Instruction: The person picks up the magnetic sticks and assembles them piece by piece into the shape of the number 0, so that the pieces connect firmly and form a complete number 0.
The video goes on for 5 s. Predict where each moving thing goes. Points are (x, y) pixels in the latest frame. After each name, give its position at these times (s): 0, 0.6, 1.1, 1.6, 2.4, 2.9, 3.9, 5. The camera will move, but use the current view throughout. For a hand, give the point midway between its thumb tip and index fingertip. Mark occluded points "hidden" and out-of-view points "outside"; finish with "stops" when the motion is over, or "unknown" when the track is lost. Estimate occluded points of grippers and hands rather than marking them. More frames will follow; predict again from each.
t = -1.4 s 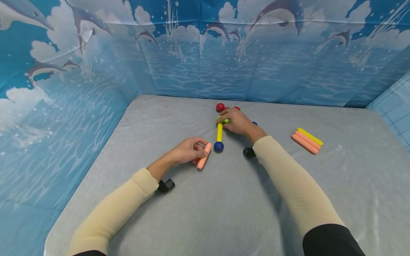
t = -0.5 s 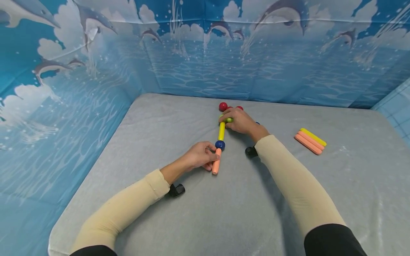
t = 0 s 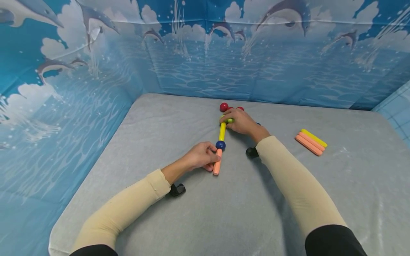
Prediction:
pink magnetic stick: (218, 162) (227, 155) stops
red magnetic ball: (241, 109) (241, 109) (241, 109) (241, 112) (245, 149) (234, 177) (226, 178) (223, 174)
lime green magnetic stick: (230, 121) (230, 121) (230, 121) (230, 121) (230, 121) (230, 121) (230, 121) (242, 118)
left hand: (225, 156) (220, 146) (228, 144) (230, 144) (229, 144) (231, 142) stops
right hand: (229, 125) (253, 111) (245, 109) (245, 111) (250, 148) (239, 178) (232, 180) (248, 126)

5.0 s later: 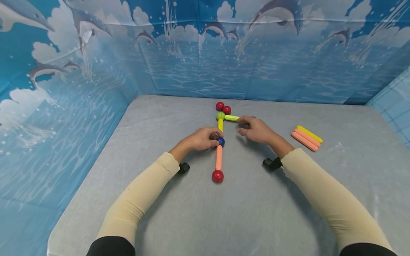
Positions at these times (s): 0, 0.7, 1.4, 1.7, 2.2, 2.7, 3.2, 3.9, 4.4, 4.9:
pink magnetic stick: (304, 142) (304, 142) (304, 142) (304, 142) (304, 142) (297, 137) (295, 143) (270, 148) (251, 160) (242, 169)
left hand: (227, 140) (227, 139) (219, 164) (224, 173) (224, 174) (225, 173) (224, 175) (224, 174) stops
right hand: (243, 125) (244, 126) (280, 151) (299, 147) (305, 141) (306, 141) (304, 145) (277, 152) (257, 164) (246, 172)

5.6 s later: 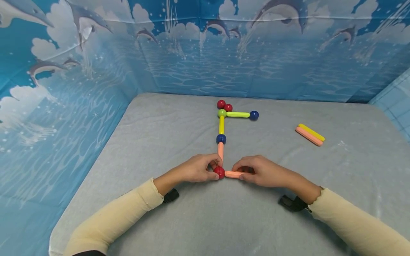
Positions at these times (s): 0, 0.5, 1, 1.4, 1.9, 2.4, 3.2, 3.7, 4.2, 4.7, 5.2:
red magnetic ball: (229, 108) (229, 108) (229, 108) (229, 108) (229, 108) (229, 108) (228, 107) (232, 103) (266, 124) (288, 151) (278, 164)
right hand: (242, 175) (241, 175) (242, 162) (249, 135) (248, 110) (248, 109) (236, 104) (237, 103) (269, 126) (289, 153) (280, 168)

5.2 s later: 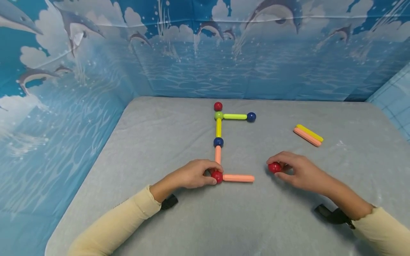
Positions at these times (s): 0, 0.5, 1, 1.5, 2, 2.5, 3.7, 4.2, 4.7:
red magnetic ball: (275, 167) (265, 176) (260, 181) (260, 182) (259, 182) stops
pink magnetic stick: (307, 137) (307, 137) (307, 137) (307, 137) (307, 137) (307, 137) (305, 138) (300, 141) (282, 144)
left hand: (226, 178) (226, 179) (225, 179) (225, 176) (219, 158) (218, 141) (225, 143) stops
right hand: (277, 171) (268, 178) (264, 183) (264, 184) (264, 183) (270, 175) (317, 140) (308, 143) (286, 137)

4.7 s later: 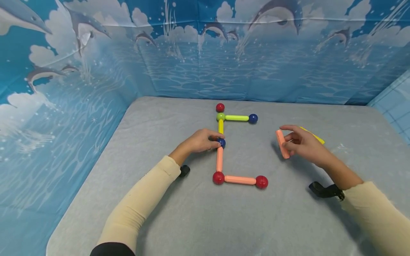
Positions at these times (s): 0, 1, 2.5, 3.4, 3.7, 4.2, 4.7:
pink magnetic stick: (283, 144) (261, 159) (260, 163) stops
red magnetic ball: (220, 107) (220, 107) (220, 107) (221, 108) (217, 110) (213, 113) (221, 110)
left hand: (229, 142) (228, 142) (216, 119) (223, 111) (221, 111) (220, 113) (230, 111)
right hand: (287, 136) (265, 151) (265, 156) stops

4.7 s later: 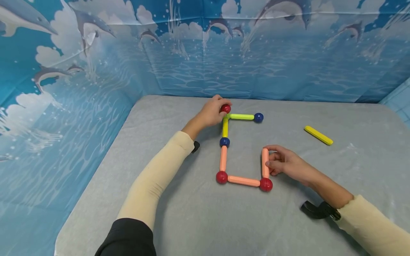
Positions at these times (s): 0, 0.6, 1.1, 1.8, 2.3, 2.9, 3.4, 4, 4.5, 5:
red magnetic ball: (226, 109) (241, 129) (250, 138) (254, 142) (259, 143) (260, 144) stops
left hand: (235, 109) (250, 130) (259, 140) (262, 141) (267, 142) (268, 144) (267, 143) (236, 131) (233, 139) (233, 141)

